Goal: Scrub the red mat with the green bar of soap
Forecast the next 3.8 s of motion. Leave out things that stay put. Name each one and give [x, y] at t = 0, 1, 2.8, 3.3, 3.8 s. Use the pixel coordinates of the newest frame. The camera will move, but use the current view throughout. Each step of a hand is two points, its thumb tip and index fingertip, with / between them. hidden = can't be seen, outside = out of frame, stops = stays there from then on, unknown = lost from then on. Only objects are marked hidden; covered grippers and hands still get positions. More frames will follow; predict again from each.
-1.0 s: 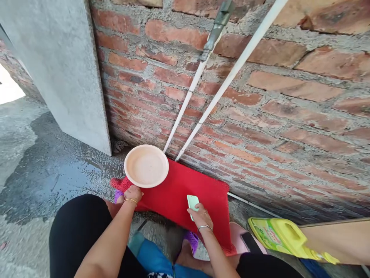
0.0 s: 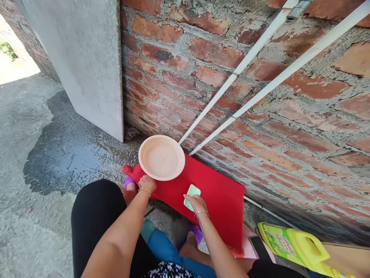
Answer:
green bar of soap: [193, 195] [202, 217] stops
left hand: [152, 184]/[150, 179] [165, 202]/[166, 201] unknown
right hand: [183, 194]/[189, 201] [194, 217]/[201, 226] stops

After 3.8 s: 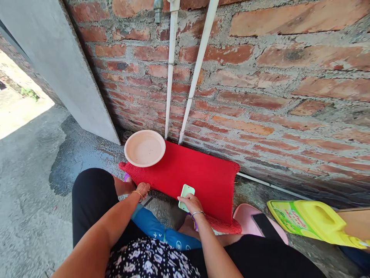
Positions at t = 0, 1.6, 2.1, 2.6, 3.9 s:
green bar of soap: [187, 196] [151, 182] [154, 184] [163, 187] [181, 189]
left hand: [149, 186]/[150, 192] [149, 185]/[150, 187] [149, 182]/[147, 183] unknown
right hand: [180, 197]/[185, 202] [156, 191]/[155, 184] [161, 192]/[157, 186] [165, 197]/[166, 189] [180, 197]/[183, 194]

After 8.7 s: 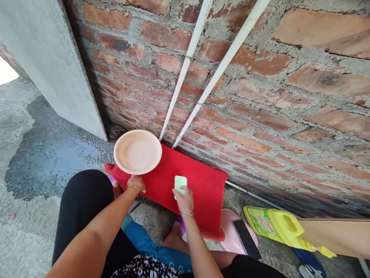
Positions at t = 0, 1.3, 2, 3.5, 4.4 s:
green bar of soap: [180, 185] [206, 194] [205, 187] [205, 180] [210, 173]
right hand: [176, 191]/[180, 189] [196, 192]/[201, 194] [195, 187]/[200, 189] [195, 179]/[201, 181] [199, 171]/[204, 173]

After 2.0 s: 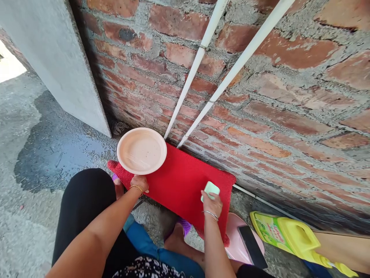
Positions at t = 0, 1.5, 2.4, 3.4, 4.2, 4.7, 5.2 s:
green bar of soap: [211, 191] [211, 183] [217, 176] [215, 173] [231, 193] [202, 183] [207, 186]
right hand: [200, 189]/[206, 191] [201, 181]/[207, 184] [205, 173]/[211, 175] [205, 176]/[211, 176] [221, 193]/[226, 195] [198, 190]/[201, 185] [199, 188]/[205, 188]

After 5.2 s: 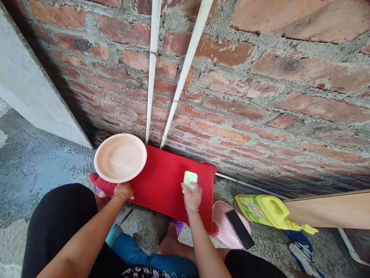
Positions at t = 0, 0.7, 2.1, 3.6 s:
green bar of soap: [190, 181] [217, 204] [197, 212] [212, 200]
right hand: [183, 184]/[189, 183] [206, 201]/[212, 205] [197, 217]/[202, 218] [203, 198]/[207, 200]

